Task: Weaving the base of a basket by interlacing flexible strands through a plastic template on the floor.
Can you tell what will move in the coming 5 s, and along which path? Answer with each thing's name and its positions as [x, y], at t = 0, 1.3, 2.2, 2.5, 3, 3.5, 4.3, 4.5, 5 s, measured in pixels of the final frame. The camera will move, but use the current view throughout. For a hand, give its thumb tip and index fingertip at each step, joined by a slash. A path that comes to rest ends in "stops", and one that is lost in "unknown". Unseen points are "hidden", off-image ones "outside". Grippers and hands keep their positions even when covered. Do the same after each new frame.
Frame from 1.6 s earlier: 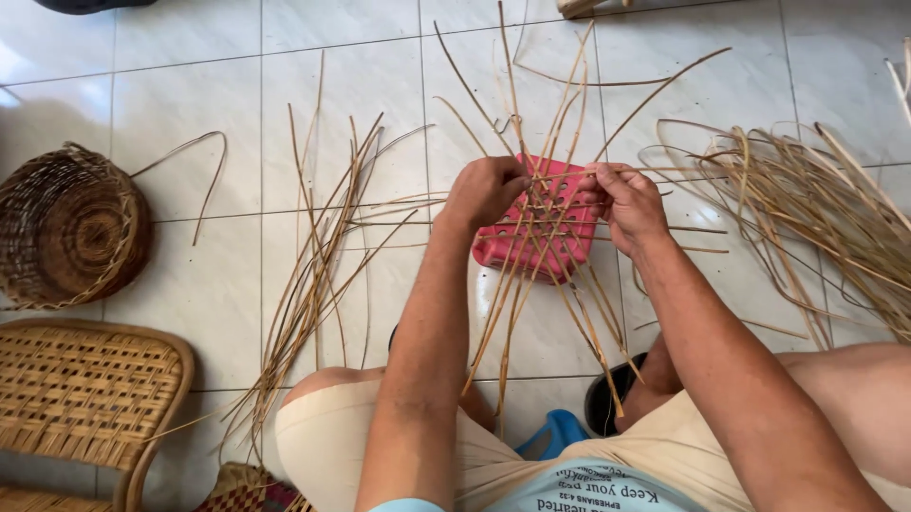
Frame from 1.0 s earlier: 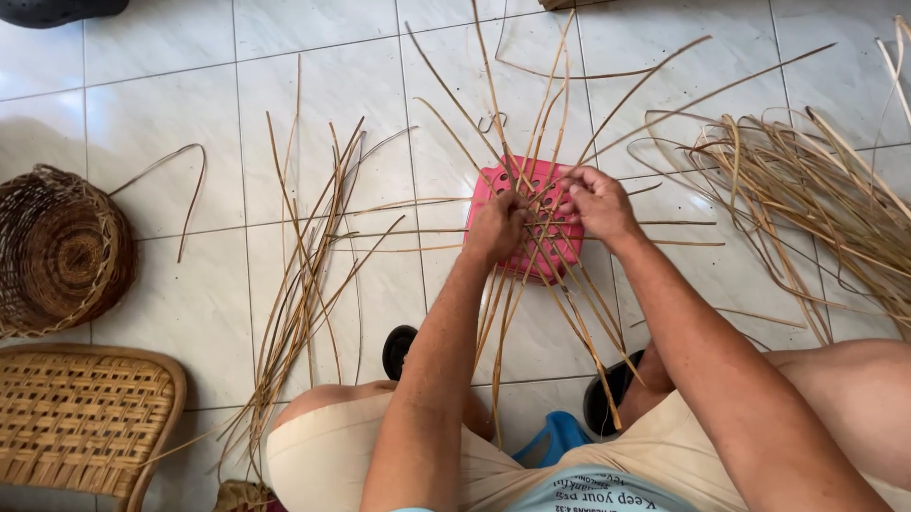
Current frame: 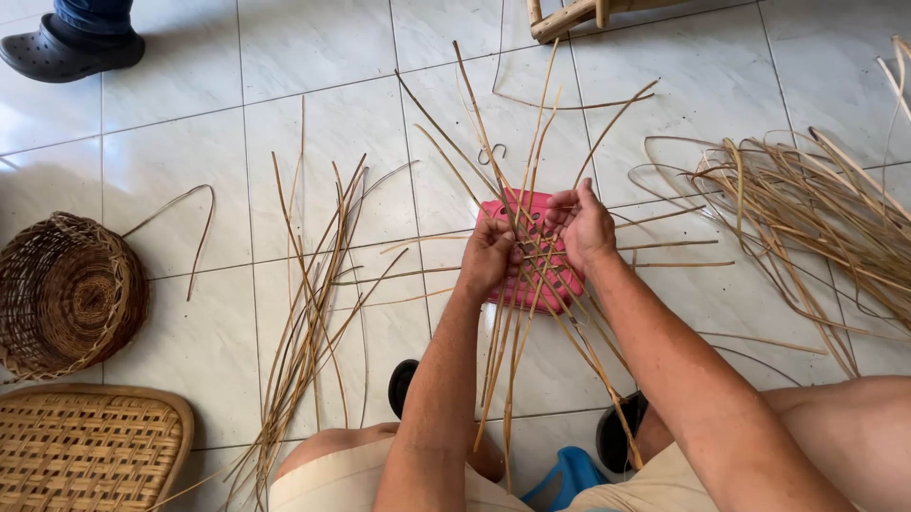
left hand: [510, 235]/[510, 229] [523, 240]/[528, 238] [519, 239]/[522, 235] [530, 247]/[525, 228] [526, 251]/[503, 195] [527, 265]/[526, 236] [528, 267]/[528, 238] stops
right hand: [589, 177]/[557, 198] [569, 208]/[584, 204] [555, 254]/[552, 227] [556, 257]/[562, 237] [553, 261]/[537, 245] [541, 255]/[538, 239] [545, 257]/[549, 240] stops

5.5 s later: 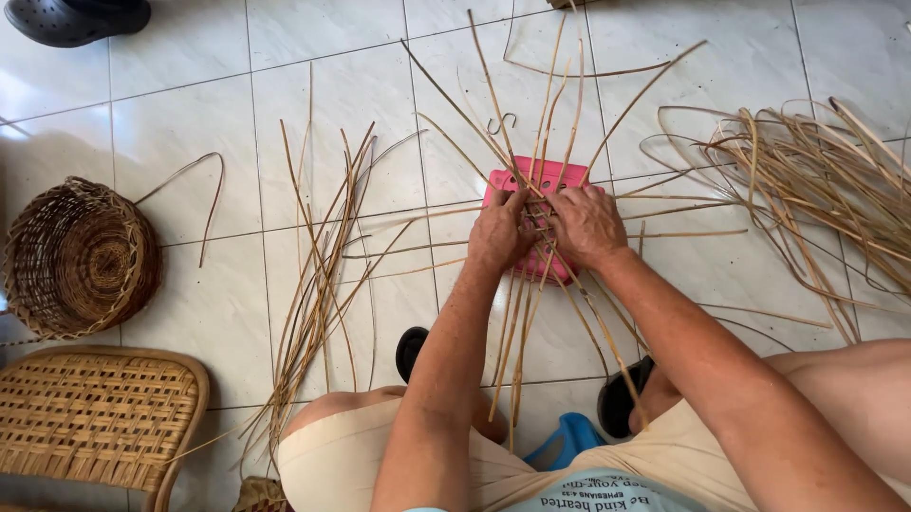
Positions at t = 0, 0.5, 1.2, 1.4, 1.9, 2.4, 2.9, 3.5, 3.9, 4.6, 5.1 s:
left hand: [537, 238]/[529, 195] [535, 234]/[524, 198] [517, 221]/[511, 197] [518, 223]/[514, 205] [497, 217]/[495, 211] [517, 212]/[511, 199] [540, 189]/[542, 181] [530, 216]/[522, 204] [538, 194]/[543, 185] [530, 189]/[536, 173] [550, 167]/[540, 159]
right hand: [552, 222]/[548, 201] [545, 232]/[541, 202] [545, 233]/[542, 198] [545, 233]/[543, 199] [545, 234]/[544, 205] [544, 235]/[541, 206] [545, 235]/[543, 210] [544, 234]/[543, 207] [549, 238]/[543, 208] [548, 235]/[543, 206] [545, 236]/[552, 220]

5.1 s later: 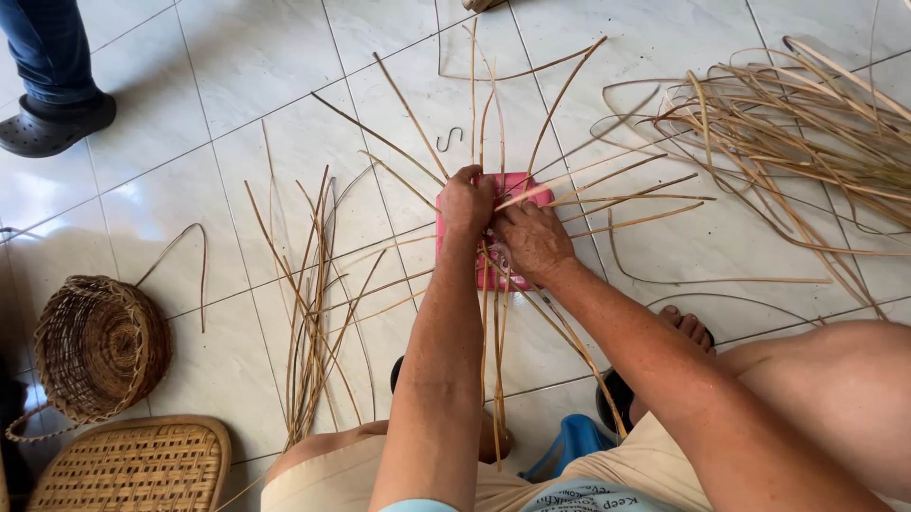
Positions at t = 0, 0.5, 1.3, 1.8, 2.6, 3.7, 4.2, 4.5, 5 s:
left hand: [492, 178]/[483, 171] [478, 186]/[471, 188] [478, 242]/[476, 246] [485, 240]/[477, 213] [488, 240]/[488, 220] [500, 243]/[490, 223] stops
right hand: [496, 249]/[500, 232] [499, 249]/[498, 227] [500, 248]/[495, 221] [498, 247]/[492, 222] [500, 247]/[494, 219] [455, 198]/[450, 176] [474, 182]/[466, 173] [502, 181]/[500, 175] [497, 190]/[491, 187]

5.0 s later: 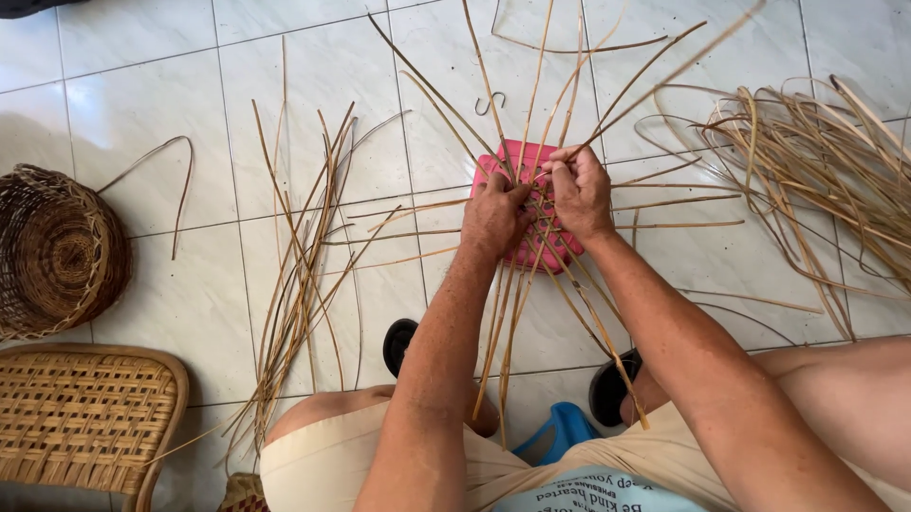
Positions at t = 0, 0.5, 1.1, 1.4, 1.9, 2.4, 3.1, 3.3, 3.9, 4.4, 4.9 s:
woven rattan basket base with radiating strands: [537, 206] [535, 207] [530, 207] [526, 206] [528, 209] [528, 210] [527, 210] [524, 210] [518, 208] [522, 208] [530, 206]
left hand: [534, 219]/[529, 191] [534, 217]/[531, 191] [534, 218]/[521, 176] [522, 216]/[514, 185] [517, 217]/[521, 190] [518, 218]/[516, 192] [515, 218]/[512, 188] [509, 218]/[508, 184] [481, 194]/[490, 195] [488, 173]/[492, 163] [521, 175]/[454, 140]
right hand: [558, 162]/[552, 157] [552, 196]/[536, 173] [544, 205]/[536, 197] [546, 202]/[528, 193] [541, 213]/[530, 196] [541, 215]/[527, 193] [541, 215]/[527, 195] [542, 214]/[526, 197] [528, 215]/[525, 198] stops

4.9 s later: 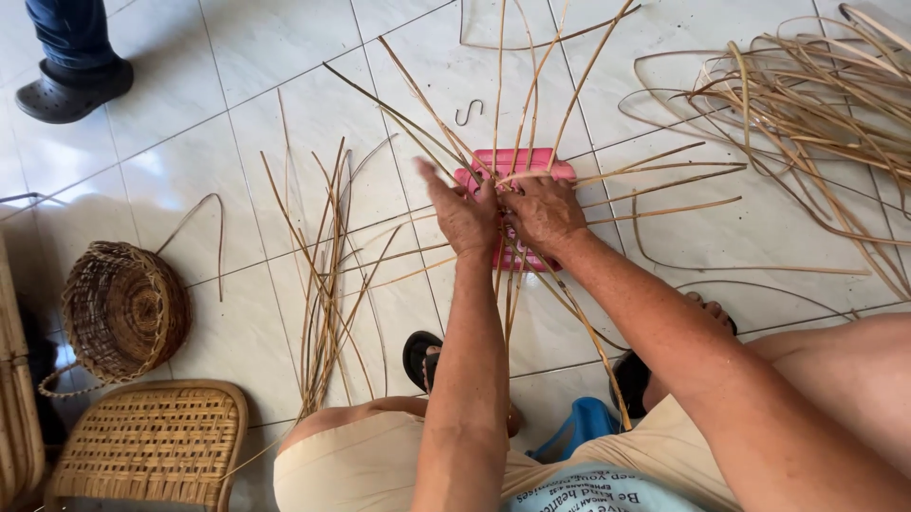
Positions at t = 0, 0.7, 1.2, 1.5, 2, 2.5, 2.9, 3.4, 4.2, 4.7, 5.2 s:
left hand: [490, 182]/[418, 161] [488, 166]/[500, 155] [519, 161]/[491, 130] [462, 168]/[460, 166] [485, 196]/[459, 175] [501, 209]/[436, 187] [487, 211]/[489, 197] [487, 220]/[493, 204] [495, 221]/[498, 199] [502, 227]/[496, 199] [505, 225]/[500, 196]
right hand: [509, 218]/[505, 205] [508, 221]/[510, 208] [510, 221]/[514, 210] [510, 221]/[508, 206] [509, 219]/[508, 207] [510, 220]/[509, 210] [508, 220]/[508, 207] [506, 220]/[503, 200] [509, 219]/[504, 201] [513, 168]/[494, 164] [445, 179]/[450, 140]

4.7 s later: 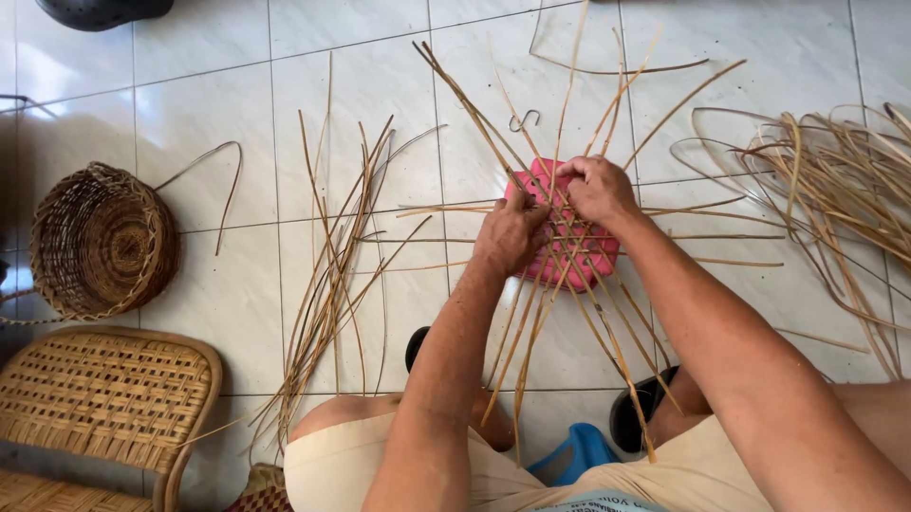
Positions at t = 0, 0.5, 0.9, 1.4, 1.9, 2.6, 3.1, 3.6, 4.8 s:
left hand: [547, 241]/[547, 212] [548, 240]/[551, 210] [548, 240]/[550, 209] [547, 241]/[548, 212] [546, 241]/[547, 212] [543, 236]/[534, 226] [560, 273]/[543, 223] [546, 291]/[517, 241] [530, 274]/[523, 205]
right hand: [577, 186]/[556, 178] [506, 181]/[515, 145] [555, 158]/[566, 154] [583, 164]/[566, 183] [560, 232]/[548, 204] [583, 226]/[570, 200] [581, 250]/[580, 210] [618, 224]/[629, 218] [551, 258]/[560, 198]

